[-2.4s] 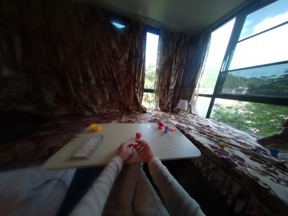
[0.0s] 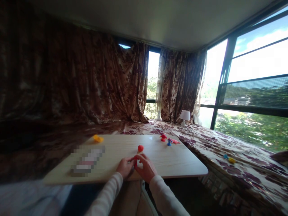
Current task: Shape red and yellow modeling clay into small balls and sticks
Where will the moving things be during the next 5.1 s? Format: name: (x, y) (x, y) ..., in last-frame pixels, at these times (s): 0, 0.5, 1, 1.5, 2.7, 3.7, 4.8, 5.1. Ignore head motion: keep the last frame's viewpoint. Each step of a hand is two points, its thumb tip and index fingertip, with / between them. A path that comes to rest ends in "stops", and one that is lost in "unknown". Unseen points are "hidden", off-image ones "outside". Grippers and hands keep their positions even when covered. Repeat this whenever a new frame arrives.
left hand: (138, 159)/(139, 159) (138, 160)/(139, 163) (137, 160)/(137, 161) (136, 159)/(137, 161) (136, 159)/(137, 165) (134, 157)/(135, 165) (136, 160)/(136, 162) (136, 161)/(136, 160)
right hand: (137, 167)/(134, 158) (138, 166)/(136, 155) (139, 157)/(139, 161) (141, 157)/(140, 163) (139, 159)/(138, 164) (140, 156)/(140, 163) (138, 160)/(137, 160) (139, 161)/(137, 160)

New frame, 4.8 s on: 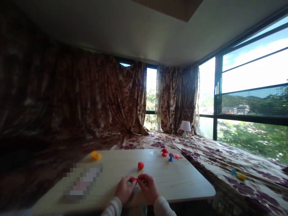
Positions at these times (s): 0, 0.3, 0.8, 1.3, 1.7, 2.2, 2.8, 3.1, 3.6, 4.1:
right hand: (138, 179)/(137, 179) (139, 180)/(137, 180) (141, 178)/(139, 177) (141, 180)/(138, 179) (140, 182)/(138, 181) (142, 181)/(138, 180) (143, 183)/(135, 181) (144, 184)/(135, 182) (146, 183)/(137, 179) (143, 179)/(139, 179)

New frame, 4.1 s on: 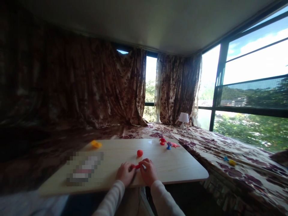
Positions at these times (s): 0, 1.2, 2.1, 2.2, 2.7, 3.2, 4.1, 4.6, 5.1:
right hand: (142, 166)/(137, 165) (140, 164)/(138, 168) (140, 165)/(137, 168) (140, 165)/(137, 167) (139, 164)/(138, 168) (139, 164)/(137, 166) (139, 165)/(137, 167) (141, 166)/(136, 162) (136, 174)/(135, 159)

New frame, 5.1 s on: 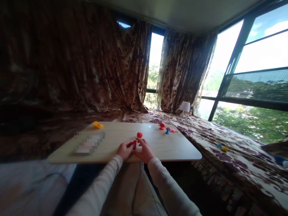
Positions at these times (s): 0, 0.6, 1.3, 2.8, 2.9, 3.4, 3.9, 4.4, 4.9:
right hand: (135, 152)/(135, 139) (136, 151)/(134, 141) (136, 151)/(134, 141) (138, 147)/(135, 143) (138, 147)/(136, 145) (139, 147)/(136, 144) (141, 149)/(133, 147) (141, 150)/(132, 148) (144, 148)/(135, 146)

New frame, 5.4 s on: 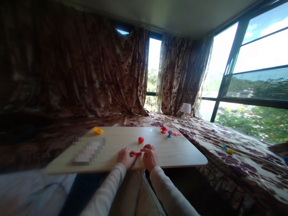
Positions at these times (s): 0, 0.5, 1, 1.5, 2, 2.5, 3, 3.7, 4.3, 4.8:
right hand: (146, 154)/(139, 152) (141, 152)/(137, 150) (141, 152)/(137, 149) (140, 153)/(138, 148) (139, 153)/(137, 153) (140, 153)/(137, 152) (143, 155)/(136, 154) (145, 155)/(135, 153) (146, 154)/(138, 152) (140, 152)/(137, 153)

